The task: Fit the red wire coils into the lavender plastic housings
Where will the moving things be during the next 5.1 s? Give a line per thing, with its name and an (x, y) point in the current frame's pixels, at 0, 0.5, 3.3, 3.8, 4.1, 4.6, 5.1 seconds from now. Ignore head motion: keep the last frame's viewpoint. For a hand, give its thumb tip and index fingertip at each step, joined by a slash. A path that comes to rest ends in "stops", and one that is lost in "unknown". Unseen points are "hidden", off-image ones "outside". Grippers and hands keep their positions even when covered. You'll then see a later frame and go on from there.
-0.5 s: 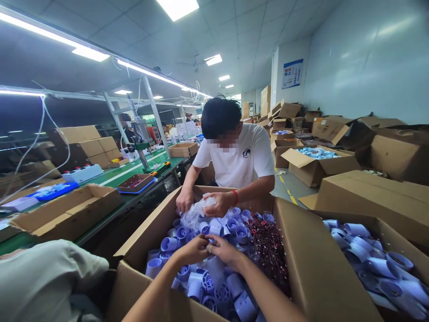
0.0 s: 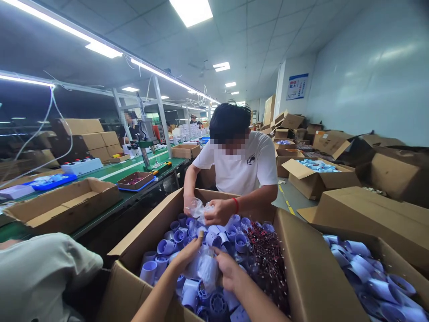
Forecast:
bunch of clear plastic bags: (200, 265) (195, 282) (189, 283) (178, 274) (187, 281) (199, 275) (167, 265)
lavender plastic housing: (208, 272) (207, 298) hidden hidden hidden hidden hidden
lavender plastic housing: hidden hidden hidden (199, 273) (221, 245) (219, 240) hidden
right hand: (203, 251)/(200, 248) (200, 281)/(205, 281) (207, 277)/(197, 263) (198, 267)/(200, 267) (213, 248)/(210, 246) (215, 239)/(212, 234) (218, 249)/(214, 241)

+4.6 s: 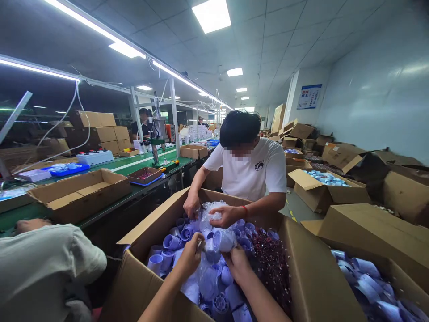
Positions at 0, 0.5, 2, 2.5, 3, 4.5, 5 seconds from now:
bunch of clear plastic bags: (203, 273) (173, 259) (174, 258) (177, 259) (193, 274) (189, 250) (189, 248)
left hand: (204, 241)/(206, 242) (184, 226)/(179, 236) (172, 229)/(167, 239) (175, 233)/(171, 239) (200, 249)/(203, 232) (185, 230)/(175, 240) (180, 225)/(175, 238)
right hand: (220, 240)/(217, 235) (221, 250)/(217, 242) (208, 242)/(204, 243) (208, 244)/(204, 245) (217, 236)/(214, 237) (216, 242)/(212, 241) (217, 250)/(216, 250)

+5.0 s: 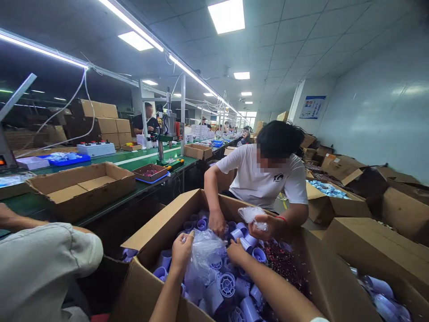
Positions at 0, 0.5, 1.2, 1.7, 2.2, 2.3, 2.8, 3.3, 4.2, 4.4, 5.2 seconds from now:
bunch of clear plastic bags: (204, 256) (205, 276) (225, 281) (200, 254) (207, 263) (207, 280) (216, 277) (207, 268) (209, 268) (208, 269) (212, 271)
left hand: (194, 230)/(188, 243) (200, 248)/(198, 252) (227, 260)/(226, 248) (189, 230)/(191, 238) (199, 239)/(196, 242) (206, 251)/(204, 248) (216, 243)/(215, 247) (205, 235)/(202, 242) (205, 234)/(201, 243) (205, 234)/(201, 244) (206, 244)/(202, 248)
right hand: (226, 257)/(225, 257) (219, 241)/(220, 242) (234, 240)/(232, 240) (212, 252)/(211, 252) (221, 254)/(223, 246) (222, 242)/(225, 238) (217, 234)/(213, 236) (245, 287)/(241, 262) unknown

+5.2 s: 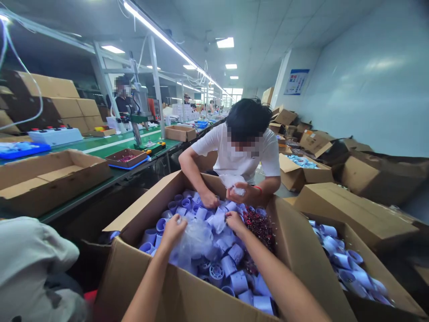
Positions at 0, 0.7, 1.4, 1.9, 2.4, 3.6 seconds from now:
bunch of clear plastic bags: (193, 241) (206, 249) (209, 240) (198, 252) (210, 267) (210, 242)
lavender plastic housing: (219, 223) (225, 216) (217, 213) hidden hidden hidden
left hand: (186, 220)/(183, 224) (208, 223)/(207, 225) (211, 212)/(210, 217) (199, 220)/(195, 230) (220, 255)/(224, 253) (205, 222)/(202, 225)
right hand: (221, 221)/(219, 219) (224, 215)/(225, 216) (227, 212)/(224, 213) (243, 238)/(240, 241) (238, 234)/(236, 239) unknown

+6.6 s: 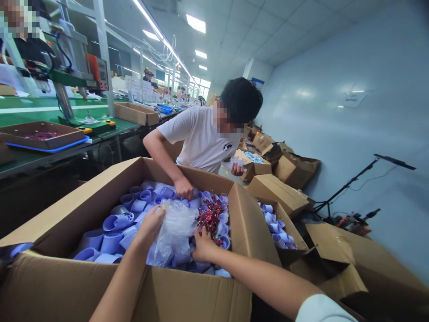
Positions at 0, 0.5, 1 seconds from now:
left hand: (169, 206)/(168, 209) (169, 206)/(167, 210) (176, 217)/(171, 217)
right hand: (191, 253)/(189, 231) (209, 229)/(210, 225) (208, 217)/(209, 216)

